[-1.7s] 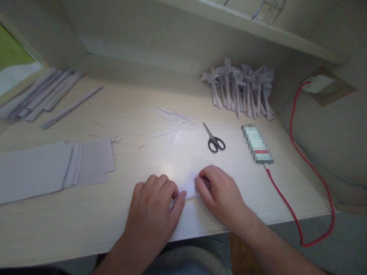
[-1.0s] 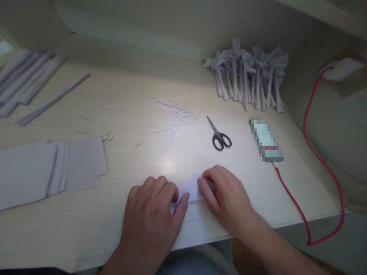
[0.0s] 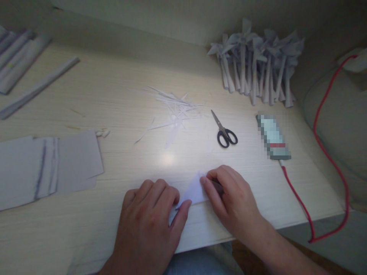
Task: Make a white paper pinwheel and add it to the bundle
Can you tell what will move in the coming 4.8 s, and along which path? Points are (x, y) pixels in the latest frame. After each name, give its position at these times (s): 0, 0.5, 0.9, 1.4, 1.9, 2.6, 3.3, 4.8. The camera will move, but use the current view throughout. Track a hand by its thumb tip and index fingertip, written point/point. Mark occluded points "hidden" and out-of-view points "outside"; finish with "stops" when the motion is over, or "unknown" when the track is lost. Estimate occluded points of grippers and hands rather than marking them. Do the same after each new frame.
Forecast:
white paper square: (193, 192) (193, 193) (193, 193) (198, 190) (205, 187) (204, 189) (203, 185) (198, 151)
left hand: (183, 199)/(177, 207) (177, 204)/(175, 209) (177, 203)/(178, 203) (188, 205)/(202, 193) (188, 199)/(198, 191) (191, 204)/(198, 190) (189, 192)/(194, 189) (194, 158)/(182, 172)
right hand: (206, 179)/(208, 186) (206, 180)/(208, 185) (205, 180)/(208, 185) (205, 179)/(207, 178) (188, 242)/(194, 204) (214, 223)/(220, 199) (212, 194)/(208, 188) (213, 132)/(211, 149)

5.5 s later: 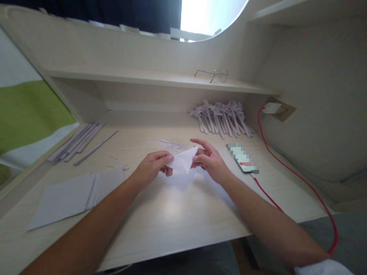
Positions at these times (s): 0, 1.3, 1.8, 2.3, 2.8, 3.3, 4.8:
white paper square: (183, 161) (185, 163) (184, 170) (182, 161) (184, 163) (183, 185) (173, 172)
black-handled scissors: (197, 150) (197, 150) (197, 150) (197, 150) (197, 150) (197, 150) (198, 159)
left hand: (176, 158)/(174, 166) (180, 165)/(176, 172) (178, 167)/(177, 172) (178, 168)/(174, 173) (174, 163)/(172, 165) (179, 174)/(180, 173) (175, 166)/(174, 170)
right hand: (193, 159)/(190, 141) (188, 168)/(187, 163) (196, 163)/(195, 164) (185, 167)/(190, 171) (191, 160)/(194, 161) (187, 176)/(189, 179) (200, 160)/(207, 163)

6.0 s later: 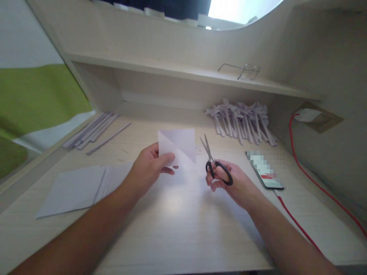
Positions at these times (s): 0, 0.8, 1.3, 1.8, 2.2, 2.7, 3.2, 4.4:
white paper square: (177, 147) (170, 147) (176, 149) (176, 150) (176, 149) (177, 149) (181, 152) (182, 154)
black-handled scissors: (213, 163) (201, 186) (201, 186) (201, 186) (200, 186) stops
left hand: (179, 156)/(177, 155) (173, 150)/(168, 156) (175, 153)/(170, 161) (173, 152)/(165, 166) (174, 151)/(165, 167) (173, 152)/(165, 167) (176, 156)/(168, 169) (178, 157)/(170, 170)
right hand: (210, 168)/(209, 174) (194, 202)/(206, 197) (193, 202)/(206, 198) (193, 203)/(206, 199) (192, 202)/(206, 199) (191, 201)/(206, 200) (191, 199)/(205, 198) (191, 197)/(206, 197)

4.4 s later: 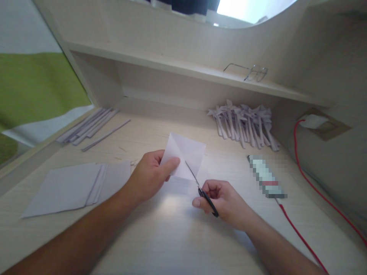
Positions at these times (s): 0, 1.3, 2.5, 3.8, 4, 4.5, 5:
white paper square: (183, 157) (184, 157) (192, 160) (181, 147) stops
black-handled scissors: (201, 189) (201, 191) (217, 174) (203, 190) stops
left hand: (179, 159)/(170, 173) (179, 161)/(173, 170) (187, 164)/(183, 175) (175, 153)/(173, 164) stops
right hand: (190, 202)/(206, 203) (190, 203)/(206, 202) (200, 185)/(206, 183) (193, 209)/(204, 203) stops

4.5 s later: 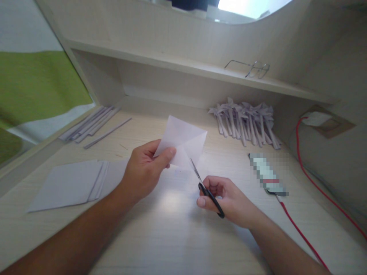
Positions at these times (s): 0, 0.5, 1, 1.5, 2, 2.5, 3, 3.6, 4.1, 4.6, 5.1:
white paper square: (181, 144) (181, 144) (181, 144) (185, 148) (185, 148) (187, 150) (152, 122) (193, 176) (196, 161) (179, 140) (183, 143)
black-handled scissors: (204, 186) (203, 186) (204, 185) (204, 184) (204, 184) (204, 183) (205, 184) (223, 170) (223, 167) (202, 187) (203, 185)
left hand: (175, 150)/(173, 160) (176, 150)/(174, 160) (176, 150)/(174, 160) (180, 153)/(178, 163) (180, 154)/(178, 163) (182, 155)/(179, 165) (153, 135)/(155, 139) (191, 167)/(188, 173) (189, 164)/(184, 176) (171, 146)/(169, 159) (174, 149)/(170, 163)
right hand: (193, 205)/(205, 198) (194, 204)/(205, 198) (194, 201)/(208, 198) (194, 202)/(207, 197) (194, 199)/(209, 197) (194, 197)/(209, 196) (196, 197)/(207, 194) (204, 182)/(212, 181) (205, 177)/(211, 177) (192, 204)/(201, 200) (193, 201)/(203, 199)

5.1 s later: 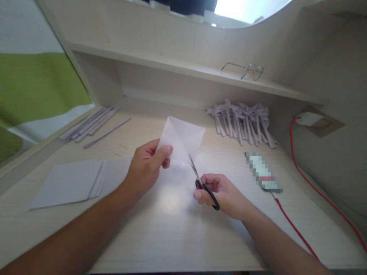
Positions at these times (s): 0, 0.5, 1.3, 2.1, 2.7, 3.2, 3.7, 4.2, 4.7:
white paper square: (181, 141) (182, 140) (185, 145) (184, 146) (186, 147) (187, 146) (188, 146) (165, 133) (190, 175)
black-handled scissors: (200, 182) (200, 182) (201, 181) (202, 180) (202, 178) (202, 178) (202, 177) (202, 178) (221, 162)
left hand: (173, 147)/(169, 160) (173, 147)/(169, 160) (176, 150)/(172, 164) (177, 151)/(171, 165) (179, 152)/(173, 166) (180, 153)/(173, 166) (184, 158)/(179, 163) (165, 143)/(162, 139) (186, 172)/(185, 171)
right hand: (191, 197)/(200, 196) (190, 194)/(203, 197) (191, 193)/(202, 194) (192, 190)/(204, 193) (191, 192)/(205, 193) (192, 189)/(204, 192) (192, 190)/(204, 191) (192, 189)/(203, 191) (204, 174)/(211, 172)

